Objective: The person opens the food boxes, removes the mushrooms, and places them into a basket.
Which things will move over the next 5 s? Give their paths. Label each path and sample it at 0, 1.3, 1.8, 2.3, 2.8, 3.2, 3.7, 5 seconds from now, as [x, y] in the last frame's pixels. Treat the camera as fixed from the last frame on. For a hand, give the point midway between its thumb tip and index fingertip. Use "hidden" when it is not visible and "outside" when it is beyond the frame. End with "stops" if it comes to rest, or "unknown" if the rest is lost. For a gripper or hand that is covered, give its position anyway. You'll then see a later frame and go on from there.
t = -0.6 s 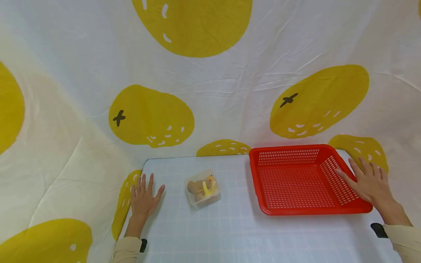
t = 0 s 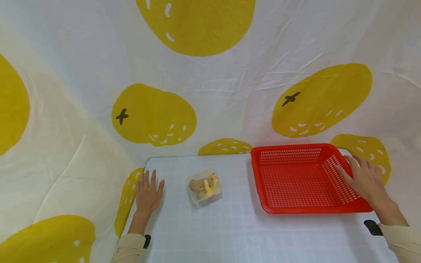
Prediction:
left hand: [156, 179] [175, 174] [182, 174] [189, 175] [194, 178] [195, 181] [195, 190] [197, 192]
right hand: [344, 164] [296, 168] [278, 170] [261, 175] [243, 181] [226, 191] [217, 201] [207, 196]

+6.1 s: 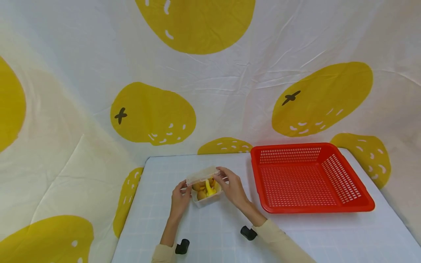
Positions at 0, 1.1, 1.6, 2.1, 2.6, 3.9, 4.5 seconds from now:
small yellow mushroom: [209, 189] [209, 189] [209, 189] [209, 189] [209, 189] [213, 190] [232, 174]
right hand: [214, 174] [210, 157] [212, 159] [214, 165] [207, 178] [209, 184] [230, 168]

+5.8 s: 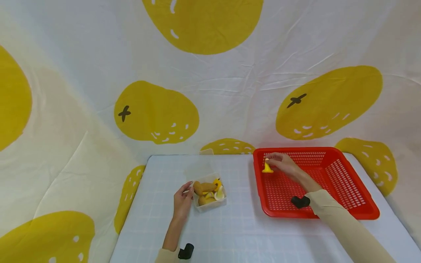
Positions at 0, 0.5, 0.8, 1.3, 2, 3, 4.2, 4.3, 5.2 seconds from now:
small yellow mushroom: [267, 167] [268, 176] stops
large brown mushroom: [204, 188] [204, 188] [204, 188] [204, 188] [204, 188] [204, 188] [203, 189] [204, 188] [226, 173]
right hand: [267, 161] [266, 170] [265, 173] [264, 171] [259, 162] [224, 172] [204, 189] [204, 189] [227, 176]

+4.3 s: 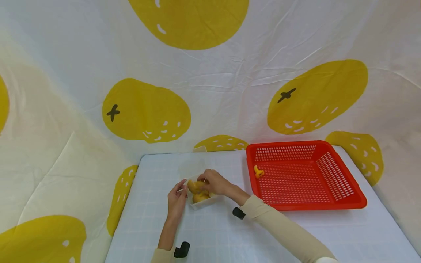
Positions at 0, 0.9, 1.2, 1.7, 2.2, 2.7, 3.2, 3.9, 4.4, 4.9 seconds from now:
large brown mushroom: [197, 186] [219, 170] [231, 165] [250, 159] [264, 159] [267, 164] [266, 168] stops
right hand: [198, 187] [220, 172] [233, 168] [251, 160] [267, 160] [269, 165] [269, 171] [272, 167] [262, 162] [243, 163]

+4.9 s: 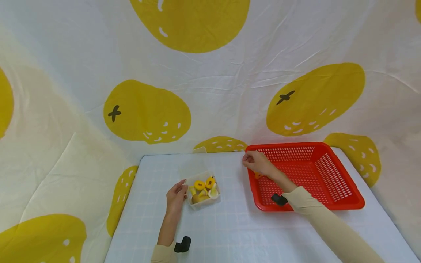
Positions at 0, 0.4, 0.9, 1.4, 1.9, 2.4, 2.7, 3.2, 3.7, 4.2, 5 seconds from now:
yellow funnel-capped mushroom: [199, 186] [199, 186] [199, 186] [199, 186] [198, 188] [201, 194] [198, 191] [209, 180] [228, 168] [249, 162] [265, 175]
right hand: [243, 164] [225, 169] [209, 176] [199, 183] [196, 188] [198, 194] [198, 190] [210, 179] [229, 168] [252, 162] [268, 174]

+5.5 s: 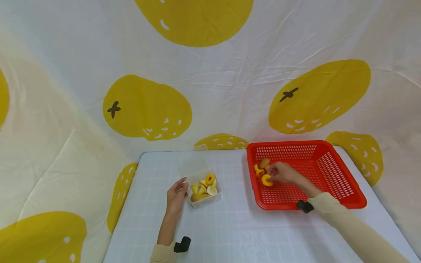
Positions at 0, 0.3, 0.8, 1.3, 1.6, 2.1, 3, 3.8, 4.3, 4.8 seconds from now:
right hand: [268, 179] [265, 180] [262, 178] [255, 166] [245, 164] [226, 165] [207, 183] [207, 188] [206, 188] [216, 181]

